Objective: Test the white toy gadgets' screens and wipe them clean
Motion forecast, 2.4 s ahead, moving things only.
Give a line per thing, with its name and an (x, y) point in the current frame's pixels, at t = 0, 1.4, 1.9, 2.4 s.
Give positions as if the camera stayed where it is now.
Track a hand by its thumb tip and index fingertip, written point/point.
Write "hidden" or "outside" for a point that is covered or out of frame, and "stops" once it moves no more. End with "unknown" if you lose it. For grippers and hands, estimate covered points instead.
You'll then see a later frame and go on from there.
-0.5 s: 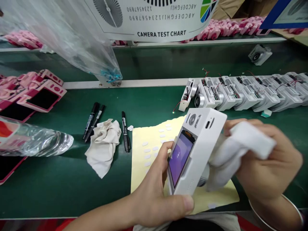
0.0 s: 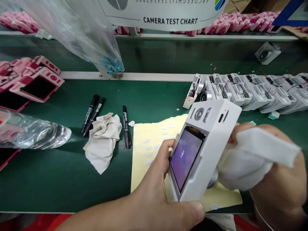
white toy camera with lit screen: (202, 151) (206, 163) (206, 164) (199, 157)
white wiping cloth: (253, 157) (257, 151) (244, 163) (229, 176)
left hand: (207, 211)/(191, 152) (201, 209)/(199, 171) (197, 211)/(195, 168) (198, 201)/(186, 161)
right hand: (231, 153)/(235, 151) (242, 145)/(257, 118) unknown

